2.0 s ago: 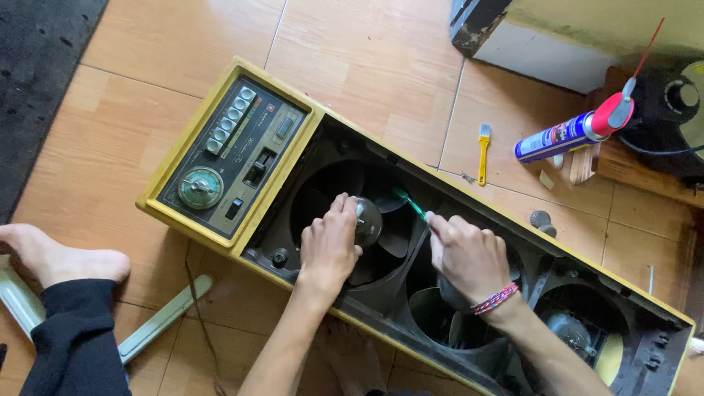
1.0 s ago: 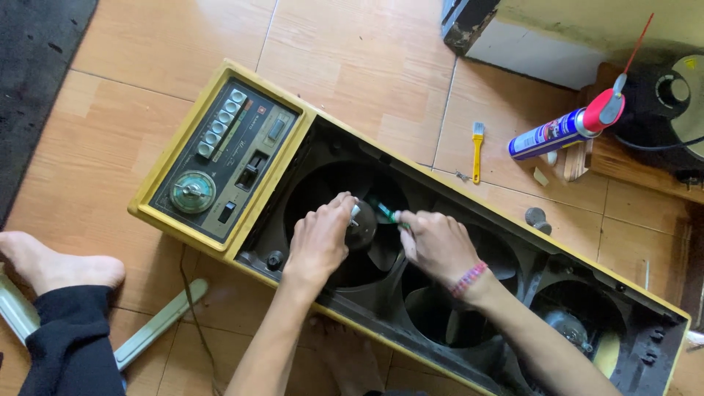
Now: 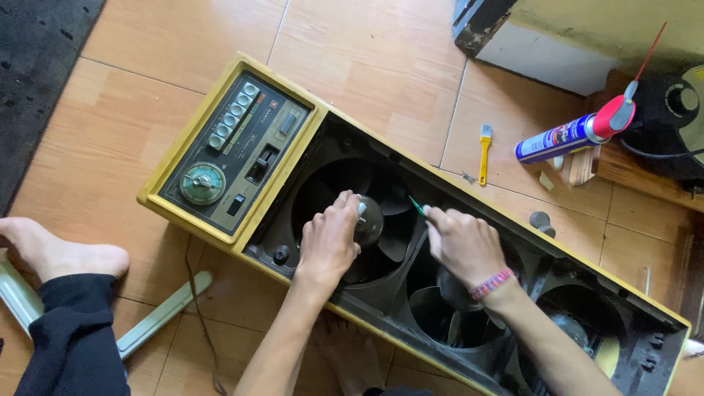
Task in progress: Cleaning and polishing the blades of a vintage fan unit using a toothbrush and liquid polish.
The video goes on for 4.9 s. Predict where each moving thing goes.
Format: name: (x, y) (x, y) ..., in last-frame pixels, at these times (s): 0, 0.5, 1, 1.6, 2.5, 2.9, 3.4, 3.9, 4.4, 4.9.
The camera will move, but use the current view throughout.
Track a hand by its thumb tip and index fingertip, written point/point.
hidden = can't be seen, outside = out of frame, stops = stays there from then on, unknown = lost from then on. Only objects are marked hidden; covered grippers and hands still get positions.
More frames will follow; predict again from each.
green toothbrush: (421, 212) (404, 227) (390, 212) (415, 202) (417, 222) (411, 220) (402, 217) (335, 229) (354, 211) (406, 209)
small clear polish spray bottle: (361, 209) (361, 207) (360, 207) (360, 208) (361, 209) (357, 210) (359, 213) (400, 294) (399, 321) (326, 232)
left hand: (352, 252)/(355, 200) (356, 249)/(350, 200) (365, 248)/(345, 201) (363, 251)/(348, 200) (361, 252)/(350, 201) (362, 253)/(350, 201) (362, 251)/(351, 200) (394, 286)/(387, 285) (401, 314)/(391, 315) (344, 234)/(338, 227)
right hand: (431, 225)/(428, 216) (417, 248)/(415, 238) (402, 227)/(399, 217) (430, 223)/(422, 201) (428, 241)/(425, 231) (427, 230)/(415, 223) (419, 227)/(407, 217) (364, 240)/(340, 226) (375, 221)/(365, 210) (421, 219)/(415, 212)

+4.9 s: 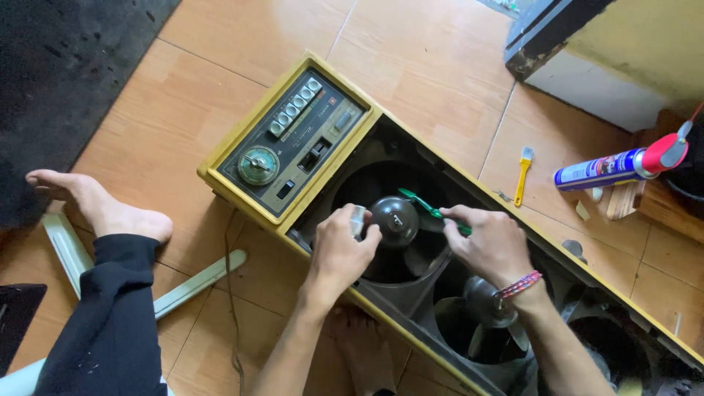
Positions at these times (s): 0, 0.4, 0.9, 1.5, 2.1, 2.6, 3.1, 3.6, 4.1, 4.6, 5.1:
green toothbrush: (436, 213) (453, 225) (429, 228) (432, 220) (442, 233) (445, 240) (399, 244) (402, 230) (438, 242) (448, 246) (461, 233)
small clear polish spray bottle: (357, 224) (373, 216) (338, 238) stops
left hand: (375, 229)/(369, 222) (382, 240)/(372, 208) (360, 209)/(353, 203) (359, 213)/(355, 209) (361, 215)/(357, 209) (361, 214)/(357, 208) (353, 201)/(356, 208) (352, 200)/(354, 208) (365, 214)/(360, 207) (370, 217)/(361, 207) (372, 225)/(359, 207)
right hand: (450, 224)/(444, 217) (470, 237)/(461, 229) (449, 241)/(435, 227) (449, 235)/(440, 223) (453, 249)/(446, 239) (455, 255)/(449, 245) (414, 264)/(406, 251) (414, 253)/(406, 238) (457, 255)/(445, 245) (462, 253)/(455, 245) (486, 241)/(481, 231)

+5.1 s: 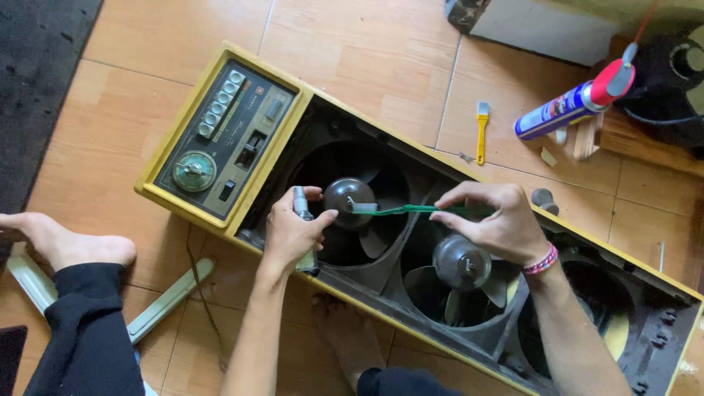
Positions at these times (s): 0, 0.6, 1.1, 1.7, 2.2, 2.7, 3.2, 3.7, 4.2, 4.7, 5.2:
green toothbrush: (418, 208) (405, 212) (365, 215) (388, 203) (398, 194) (364, 219) (343, 215) (350, 217) (343, 223) (339, 217) (368, 217)
right hand: (444, 212)/(437, 203) (394, 212)/(393, 211) (369, 218)/(370, 217) (379, 195)/(382, 201) (400, 181)/(394, 185) (360, 218)/(361, 221) (336, 213)/(345, 222) (348, 224)/(355, 227) (334, 225)/(342, 228) (341, 222)/(348, 226) (362, 215)/(365, 220)

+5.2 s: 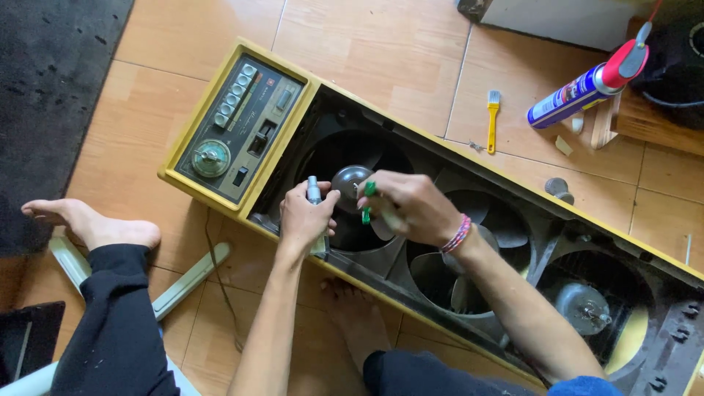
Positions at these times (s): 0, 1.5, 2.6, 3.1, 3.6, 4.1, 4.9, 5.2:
green toothbrush: (368, 201) (372, 204) (408, 166) (402, 222) (394, 217) (398, 228) (411, 201) (392, 184)
small clear polish spray bottle: (317, 216) (316, 218) (316, 219) (316, 217) (318, 217) (317, 218) (312, 217) (295, 224)
left hand: (336, 195)/(329, 189) (332, 199)/(327, 193) (334, 200)/(329, 193) (333, 198)/(329, 191) (335, 200)/(330, 193) (334, 200)/(330, 193) (324, 189)/(324, 184) (282, 184)/(298, 182)
right hand: (363, 199)/(366, 204) (361, 212)/(360, 211) (406, 164)/(399, 165) (402, 246)/(402, 243) (391, 245)/(394, 240) (395, 263)/(399, 255) (421, 219)/(406, 215) (421, 205)/(396, 185)

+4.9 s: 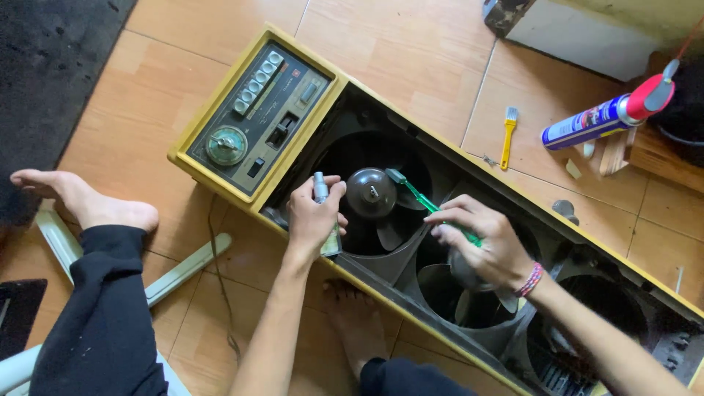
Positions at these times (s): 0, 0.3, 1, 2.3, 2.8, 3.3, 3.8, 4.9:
green toothbrush: (432, 208) (412, 188) (405, 189) (380, 198) (387, 194) (388, 206) (407, 200) (412, 232)
small clear polish spray bottle: (326, 215) (311, 221) (322, 218) (317, 218) (317, 217) (322, 220) stops
left hand: (342, 187)/(340, 182) (302, 178)/(317, 177) (338, 198)/(337, 196) (334, 190)/(335, 186) (331, 191)/(330, 181) (339, 195)/(336, 190) stops
right hand: (441, 227)/(426, 222) (441, 212)/(417, 190) (430, 191)/(411, 184) (401, 203)/(403, 205) (409, 198)/(405, 201) (413, 211)/(405, 208) (429, 207)/(415, 204) (437, 236)/(419, 230)

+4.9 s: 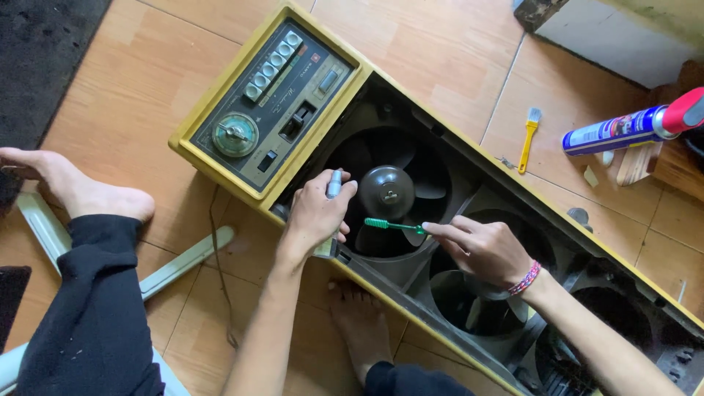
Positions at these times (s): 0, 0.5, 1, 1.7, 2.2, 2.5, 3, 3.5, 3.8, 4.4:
green toothbrush: (419, 229) (439, 203) (410, 191) (406, 182) (427, 199) (420, 186) (481, 210) (576, 288) (559, 305) (572, 294)
small clear polish spray bottle: (329, 213) (324, 210) (285, 169) (299, 140) (310, 165) (313, 171) (389, 195) (432, 216) (478, 252) hidden
left hand: (355, 188)/(348, 184) (335, 167)/(347, 165) (277, 111)/(300, 118) (337, 137)/(339, 135) (341, 161)/(339, 162) (349, 162)/(343, 171) (428, 173)/(417, 192) (480, 184)/(457, 224) (522, 218)/(485, 266) (503, 243)/(471, 276)
right hand: (444, 235)/(427, 227) (459, 216)/(446, 203) (427, 197)/(420, 195) (431, 197)/(418, 186) (447, 216)/(437, 195) (436, 199)/(429, 185) (487, 225)/(485, 215) (598, 315)/(589, 297) (579, 330)/(571, 308) (586, 311)/(574, 295)

